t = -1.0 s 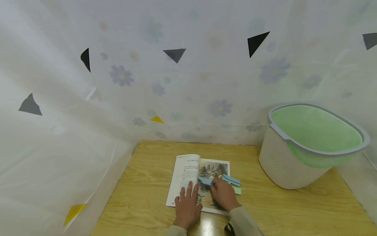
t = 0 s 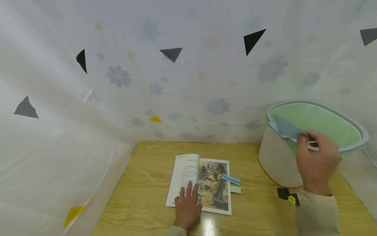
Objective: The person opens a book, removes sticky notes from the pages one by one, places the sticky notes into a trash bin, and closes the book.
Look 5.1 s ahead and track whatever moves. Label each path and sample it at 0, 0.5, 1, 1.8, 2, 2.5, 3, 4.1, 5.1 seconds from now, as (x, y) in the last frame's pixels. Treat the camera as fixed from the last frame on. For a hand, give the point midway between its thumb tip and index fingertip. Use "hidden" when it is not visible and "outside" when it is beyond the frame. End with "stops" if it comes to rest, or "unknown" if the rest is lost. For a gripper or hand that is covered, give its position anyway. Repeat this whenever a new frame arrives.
blue square sticky note: (287, 128) (320, 127) (316, 130) (313, 144) stops
right hand: (305, 132) (339, 130) (335, 132) (336, 135) (326, 144) (274, 159) (251, 164) (229, 177) (229, 178)

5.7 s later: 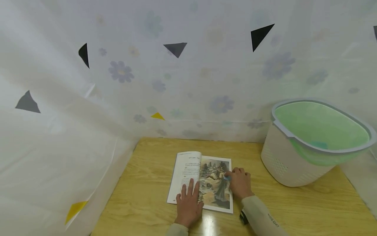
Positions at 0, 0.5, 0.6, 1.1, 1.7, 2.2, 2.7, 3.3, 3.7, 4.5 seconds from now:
folded blue sticky note: (228, 176) (228, 176) (228, 176) (231, 174) (246, 158) (295, 139) (335, 131) (326, 135) (324, 134) hidden
right hand: (231, 177) (231, 177) (231, 176) (233, 174) (246, 161) (297, 142) (338, 130) (329, 134) (327, 134) (327, 137)

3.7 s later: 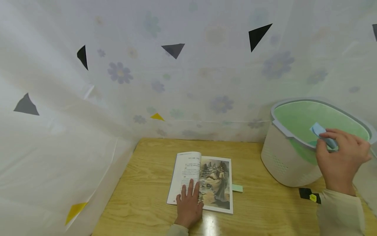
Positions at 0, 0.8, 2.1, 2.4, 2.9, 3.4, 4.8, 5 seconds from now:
right hand: (327, 134) (327, 138) (296, 160) (260, 176) (234, 194) (233, 196) (231, 189) (231, 189)

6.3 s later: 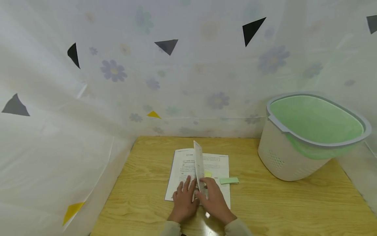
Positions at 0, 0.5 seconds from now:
left hand: (199, 189) (190, 186)
right hand: (199, 184) (190, 190)

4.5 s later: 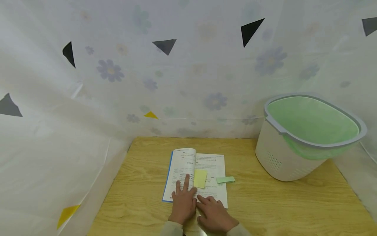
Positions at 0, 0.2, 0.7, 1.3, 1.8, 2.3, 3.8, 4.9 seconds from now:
right hand: (197, 211) (199, 209) (205, 198) (204, 186) (204, 178) (201, 182) (201, 186) (201, 187)

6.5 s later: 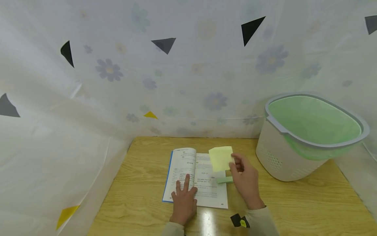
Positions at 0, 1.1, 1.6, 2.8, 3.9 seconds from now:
yellow sticky note: (221, 159) (309, 124) (306, 129) hidden hidden
right hand: (233, 160) (332, 126) (328, 127) (328, 131) (247, 159)

